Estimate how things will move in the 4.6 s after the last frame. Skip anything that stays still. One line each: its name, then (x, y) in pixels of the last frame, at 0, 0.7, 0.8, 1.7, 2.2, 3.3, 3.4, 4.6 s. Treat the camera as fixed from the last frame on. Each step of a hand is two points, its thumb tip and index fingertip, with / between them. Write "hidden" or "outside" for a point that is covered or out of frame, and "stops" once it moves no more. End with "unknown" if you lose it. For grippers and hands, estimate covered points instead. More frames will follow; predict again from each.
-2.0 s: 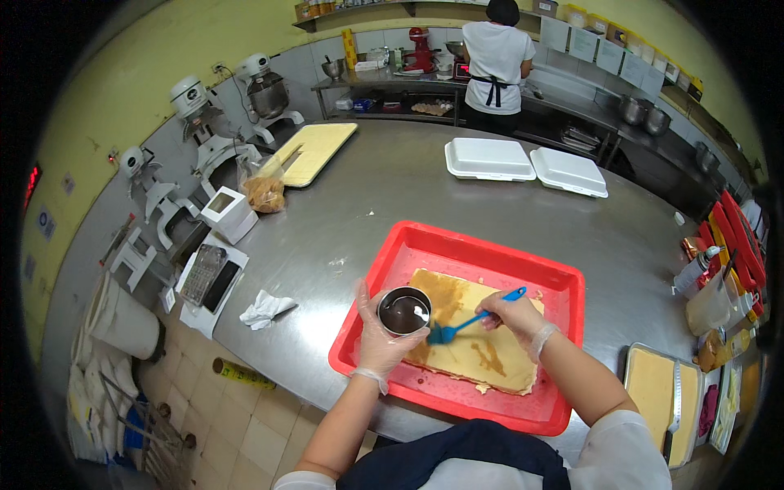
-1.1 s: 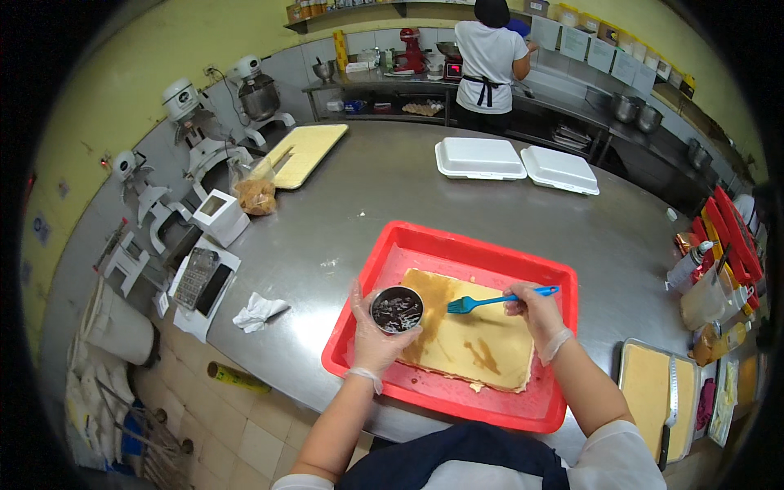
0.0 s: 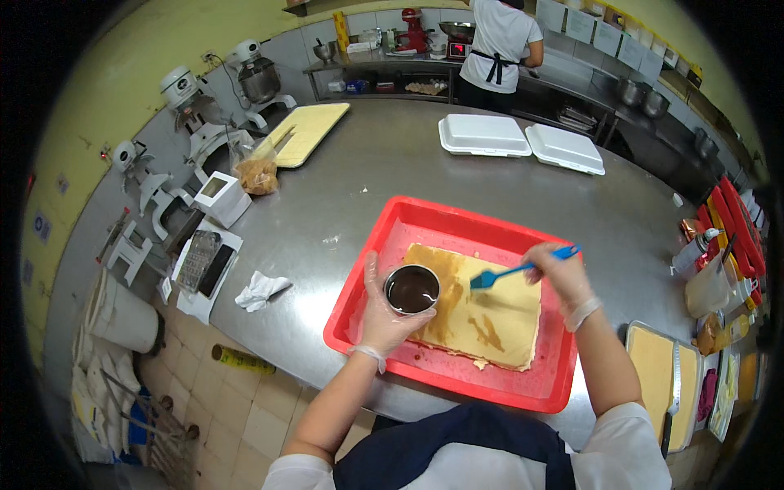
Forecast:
small metal cup of dark syrup: (412, 289) (453, 293) (450, 294) (455, 301) (442, 292) (428, 288) (428, 288) (444, 294)
blue silicone pastry brush: (522, 267) (567, 304) (565, 324) (529, 288) (548, 277) (509, 252) (510, 253) (517, 290)
left hand: (434, 314)/(369, 253) (472, 320)/(416, 251) (469, 321)/(410, 254) (473, 333)/(420, 258) (462, 318)/(402, 255) (449, 309)/(380, 257) (450, 309)/(381, 256) (462, 320)/(410, 255)
right hand: (526, 251)/(522, 263) (584, 287)/(575, 294) (577, 309)/(572, 319) (543, 277)/(534, 284) (572, 265)/(563, 272) (508, 250)/(505, 259) (509, 247)/(507, 255) (542, 277)/(534, 283)

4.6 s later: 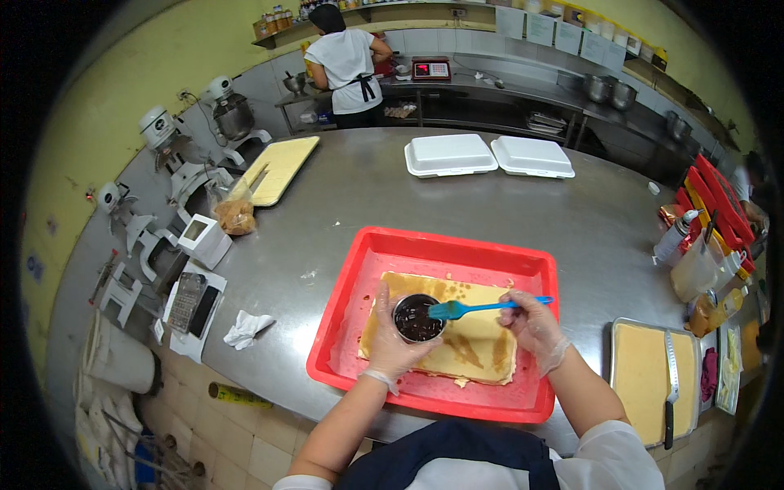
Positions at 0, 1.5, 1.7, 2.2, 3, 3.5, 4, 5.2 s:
small metal cup of dark syrup: (418, 318) (423, 323) (423, 321) (420, 320) (418, 320) (447, 321) (433, 309) (437, 312)
blue silicone pastry brush: (490, 306) (469, 316) (494, 300) (516, 297) (494, 275) (495, 312) (539, 283) (534, 268)
left hand: (438, 342)/(381, 285) (440, 347)/(390, 284) (441, 346)/(390, 284) (438, 344)/(384, 283) (437, 343)/(383, 285) (464, 350)/(416, 280) (453, 335)/(397, 275) (451, 337)/(400, 276)
right hand: (514, 290)/(506, 297) (470, 304)/(465, 313) (516, 285)/(510, 293) (525, 282)/(522, 290) (503, 260)/(503, 267) (500, 300)/(495, 308) (547, 269)/(543, 277) (535, 247)/(536, 255)

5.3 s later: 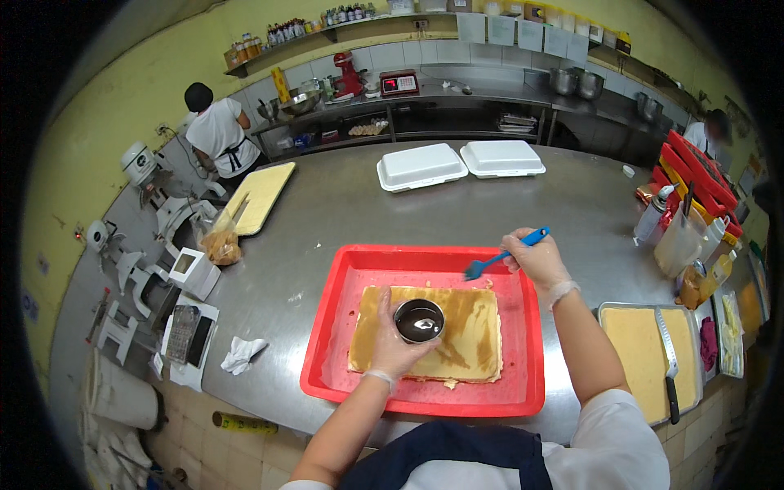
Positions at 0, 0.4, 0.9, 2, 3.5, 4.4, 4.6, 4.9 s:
small metal cup of dark syrup: (419, 321) (424, 324) (391, 308) (416, 318) (414, 316) (402, 311) stops
blue silicone pastry brush: (505, 255) (466, 311) (475, 326) (459, 314) (507, 310) (493, 296) (486, 307) (480, 301)
left hand: (439, 343)/(383, 290) (443, 348)/(390, 290) (416, 323)/(351, 287) (437, 341)/(382, 285) (434, 339)/(377, 285) (425, 330)/(365, 287) stops
right hand: (504, 244)/(503, 252) (475, 296)/(472, 306) (481, 311)/(477, 320) (464, 298)/(460, 308) (515, 286)/(514, 293) (500, 280)/(496, 288) (492, 289)/(490, 298) (480, 293)/(480, 300)

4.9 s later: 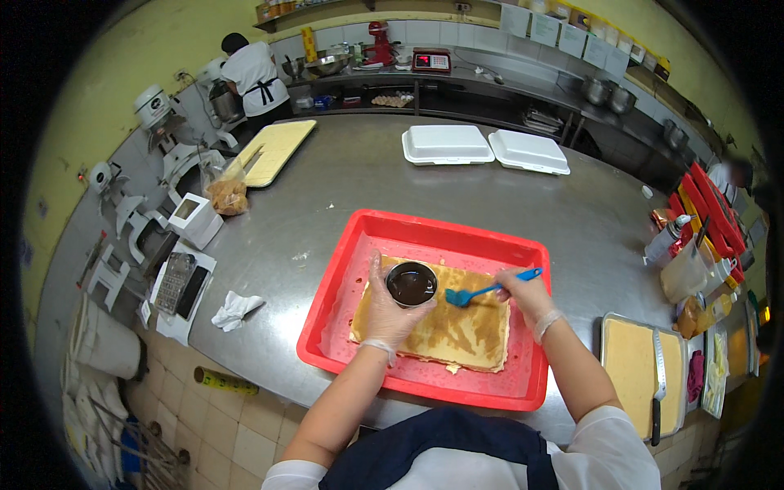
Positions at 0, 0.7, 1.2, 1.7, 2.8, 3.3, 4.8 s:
small metal cup of dark syrup: (412, 284) (420, 291) (395, 277) (404, 278) (417, 284) stops
blue silicone pastry brush: (494, 288) (471, 289) (484, 289) (478, 311) (514, 317) (501, 312) (503, 338)
left hand: (434, 305)/(374, 255) (437, 313)/(381, 256) (417, 292)/(349, 253) (426, 298)/(362, 252) (435, 307)/(379, 251) stops
right hand: (495, 280)/(494, 287) (486, 272)/(480, 280) (485, 290)/(481, 297) (484, 290)/(483, 299) (521, 305)/(517, 312) (511, 289)/(508, 299) (503, 320)/(503, 330)

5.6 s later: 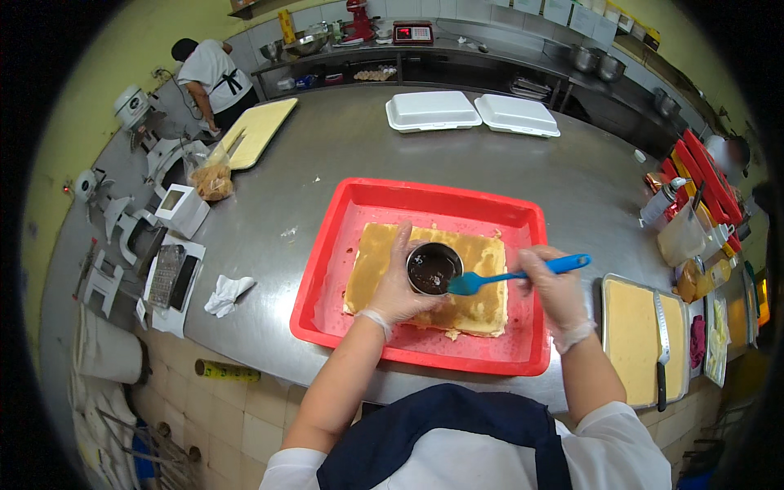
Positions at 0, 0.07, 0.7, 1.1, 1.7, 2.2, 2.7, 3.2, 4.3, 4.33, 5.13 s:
blue silicone pastry brush: (517, 274) (532, 280) (499, 312) (511, 283) (483, 253) (537, 236) (524, 244) (530, 247) (524, 270) (528, 262) (535, 265)
right hand: (519, 258)/(512, 270) (531, 261)/(524, 274) (501, 292)/(501, 300) (505, 273)/(502, 284) (473, 244)/(470, 255) (536, 220)/(534, 231) (528, 224)/(526, 232) (529, 232)/(530, 242) (528, 250)/(527, 261) (528, 250)/(528, 261) (532, 251)/(533, 259)

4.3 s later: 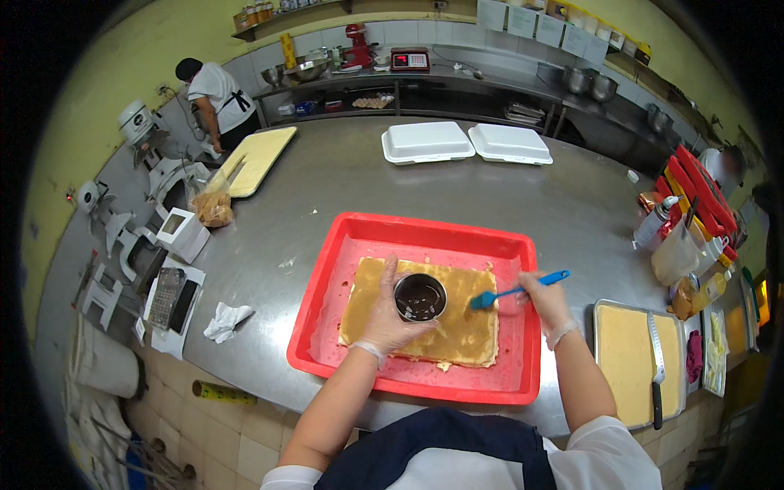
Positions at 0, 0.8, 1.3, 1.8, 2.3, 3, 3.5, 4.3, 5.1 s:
blue silicone pastry brush: (518, 289) (526, 291) (474, 291) (541, 280) (529, 289) (513, 256) (522, 284) (502, 306) (459, 286)
right hand: (518, 277)/(518, 288) (522, 278)/(524, 285) (482, 274)/(477, 285) (543, 271)/(540, 281) (531, 269)/(531, 279) (521, 240)/(514, 250) (532, 265)/(527, 276) (501, 288)/(501, 297) (449, 278)/(447, 289)

